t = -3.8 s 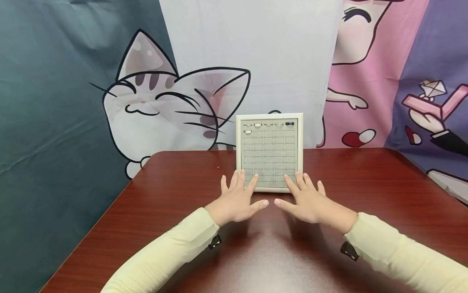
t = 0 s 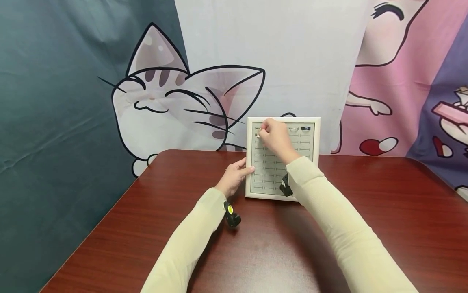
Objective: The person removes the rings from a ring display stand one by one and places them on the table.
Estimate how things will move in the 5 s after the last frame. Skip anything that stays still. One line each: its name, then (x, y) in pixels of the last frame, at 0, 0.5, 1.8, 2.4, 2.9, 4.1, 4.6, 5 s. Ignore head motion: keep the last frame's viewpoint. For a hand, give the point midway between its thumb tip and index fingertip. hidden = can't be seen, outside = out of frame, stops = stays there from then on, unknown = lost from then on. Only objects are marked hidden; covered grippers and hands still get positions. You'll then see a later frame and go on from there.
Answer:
thin gold ring: (260, 129) (264, 129) (325, 165) (338, 179) (341, 195) (341, 202) stops
right hand: (262, 131) (266, 132) (325, 171) (339, 186) (343, 201) (342, 206) (344, 204) (336, 180)

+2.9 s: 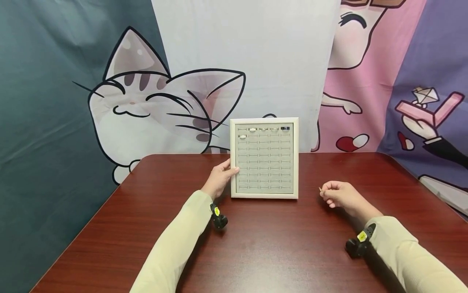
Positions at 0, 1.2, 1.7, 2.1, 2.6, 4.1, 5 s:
right hand: (322, 196) (322, 200) (323, 198) (315, 176) (284, 147) (256, 132) (254, 131)

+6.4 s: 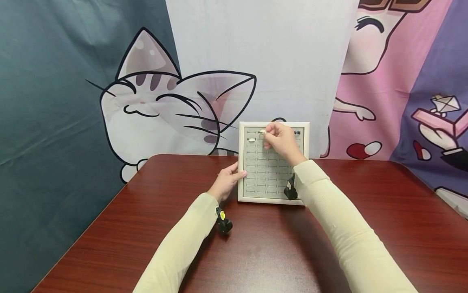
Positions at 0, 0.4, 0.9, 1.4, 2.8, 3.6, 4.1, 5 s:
ring with white stone: (263, 132) (267, 131) (275, 135) (297, 147) (343, 180) (348, 198) (346, 203) (343, 205)
right hand: (265, 134) (268, 134) (277, 139) (299, 151) (344, 186) (350, 204) (347, 209) (346, 209)

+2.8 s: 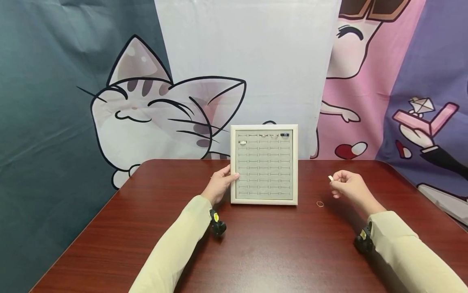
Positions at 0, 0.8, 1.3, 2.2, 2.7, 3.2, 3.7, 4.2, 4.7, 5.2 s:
ring with white stone: (331, 178) (336, 196) (334, 201) (331, 203) (330, 202) (330, 202) hidden hidden hidden hidden
right hand: (332, 185) (338, 202) (336, 207) (334, 207) (334, 207) (326, 187) (299, 157) (282, 145) (273, 140) (266, 138)

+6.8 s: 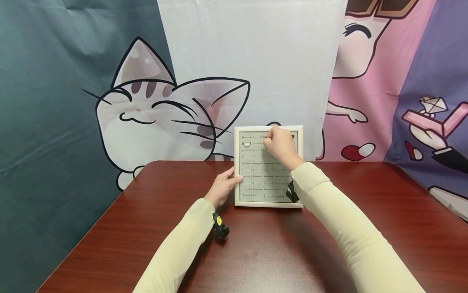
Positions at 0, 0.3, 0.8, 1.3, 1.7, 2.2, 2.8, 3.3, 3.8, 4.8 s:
gold ring with small ornament: (266, 138) (266, 137) (267, 137) (268, 138) (271, 138) (284, 143) (296, 158) (307, 176) (321, 187) (330, 212)
right hand: (270, 140) (269, 140) (269, 140) (270, 140) (274, 142) (286, 147) (300, 162) (311, 179) (323, 192) (333, 214)

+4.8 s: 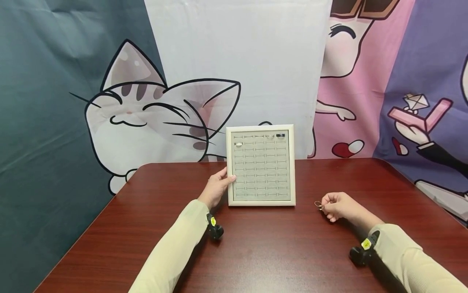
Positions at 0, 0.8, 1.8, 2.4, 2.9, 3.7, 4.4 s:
right hand: (324, 210) (327, 211) (330, 214) (323, 204) (306, 181) (285, 156) (274, 140)

